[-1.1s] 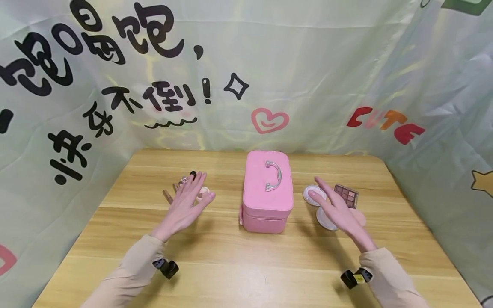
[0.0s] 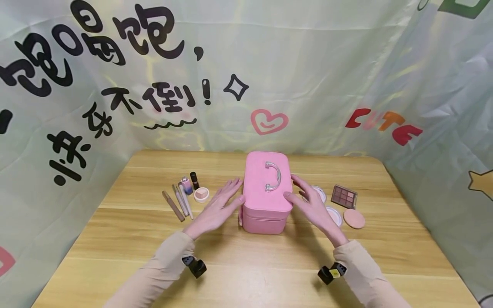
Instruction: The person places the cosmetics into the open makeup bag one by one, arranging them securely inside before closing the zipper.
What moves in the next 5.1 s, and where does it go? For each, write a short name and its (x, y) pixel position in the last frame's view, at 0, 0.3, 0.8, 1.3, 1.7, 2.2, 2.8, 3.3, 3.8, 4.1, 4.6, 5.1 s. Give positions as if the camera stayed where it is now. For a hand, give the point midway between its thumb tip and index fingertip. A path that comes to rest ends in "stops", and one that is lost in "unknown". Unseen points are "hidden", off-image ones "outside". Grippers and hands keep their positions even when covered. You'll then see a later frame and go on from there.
pink makeup case: (267, 192) (267, 191) (268, 191) (270, 190) (273, 189) (274, 190) (275, 191) (276, 191) (277, 191) (278, 192) (280, 191) (282, 191)
left hand: (246, 188) (248, 190) (251, 186) (258, 182) (262, 178) (266, 177) (271, 178) (255, 180) (250, 189) (250, 191) stops
right hand: (293, 184) (292, 184) (294, 185) (298, 185) (303, 182) (296, 181) (293, 176) (304, 176) (312, 176) (319, 177) (327, 178) (333, 179)

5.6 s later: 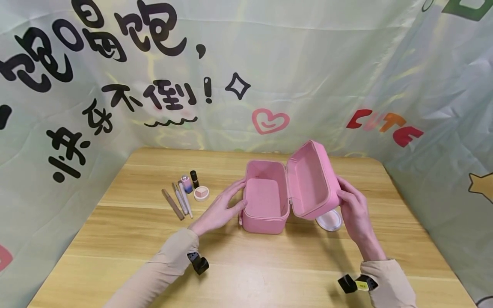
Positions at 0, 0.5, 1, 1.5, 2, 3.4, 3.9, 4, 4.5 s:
black lipstick tube: (195, 179) (195, 179) (195, 179) (195, 179) (195, 179) (203, 167) (222, 160) (225, 159) (242, 162)

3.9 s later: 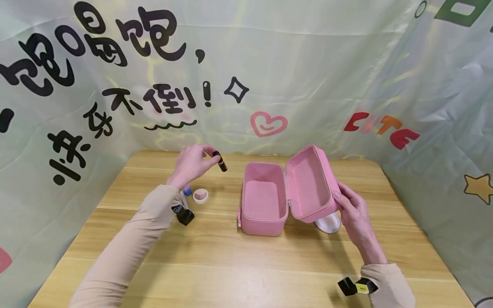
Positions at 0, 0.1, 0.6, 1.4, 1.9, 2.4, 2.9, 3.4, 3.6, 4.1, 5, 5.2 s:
black lipstick tube: (220, 162) (224, 161) (241, 164) (263, 173) (269, 177) (273, 180) (273, 181) (274, 181) stops
left hand: (223, 156) (226, 155) (245, 158) (270, 167) (276, 172) (279, 174) (278, 170) (279, 171) (281, 172) (280, 172) (253, 167) (229, 166)

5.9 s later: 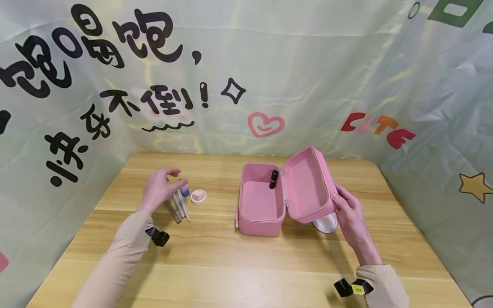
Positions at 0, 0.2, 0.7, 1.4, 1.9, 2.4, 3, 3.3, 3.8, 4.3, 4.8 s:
small pink and blue bottle: (185, 190) (185, 190) (184, 189) (184, 189) (185, 185) (196, 179) (214, 171) (220, 169) (236, 165) (250, 165) (257, 170)
left hand: (186, 176) (183, 181) (185, 183) (185, 184) (185, 180) (196, 174) (214, 166) (221, 163) (237, 159) (254, 159) (262, 164)

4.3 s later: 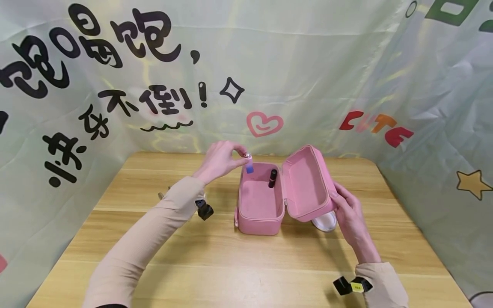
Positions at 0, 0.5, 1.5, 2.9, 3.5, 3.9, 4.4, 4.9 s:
small pink and blue bottle: (249, 164) (256, 169) (263, 177) stops
left hand: (253, 158) (261, 164) (268, 172) (270, 172) (268, 172) (268, 170) (260, 161) (219, 161)

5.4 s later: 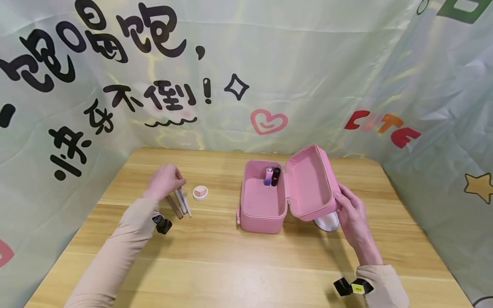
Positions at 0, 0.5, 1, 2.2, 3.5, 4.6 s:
white makeup brush: (185, 199) (185, 199) (186, 198) (184, 191) (195, 173) (231, 172)
left hand: (185, 183) (180, 194) (181, 196) (185, 191) (197, 171) (234, 168)

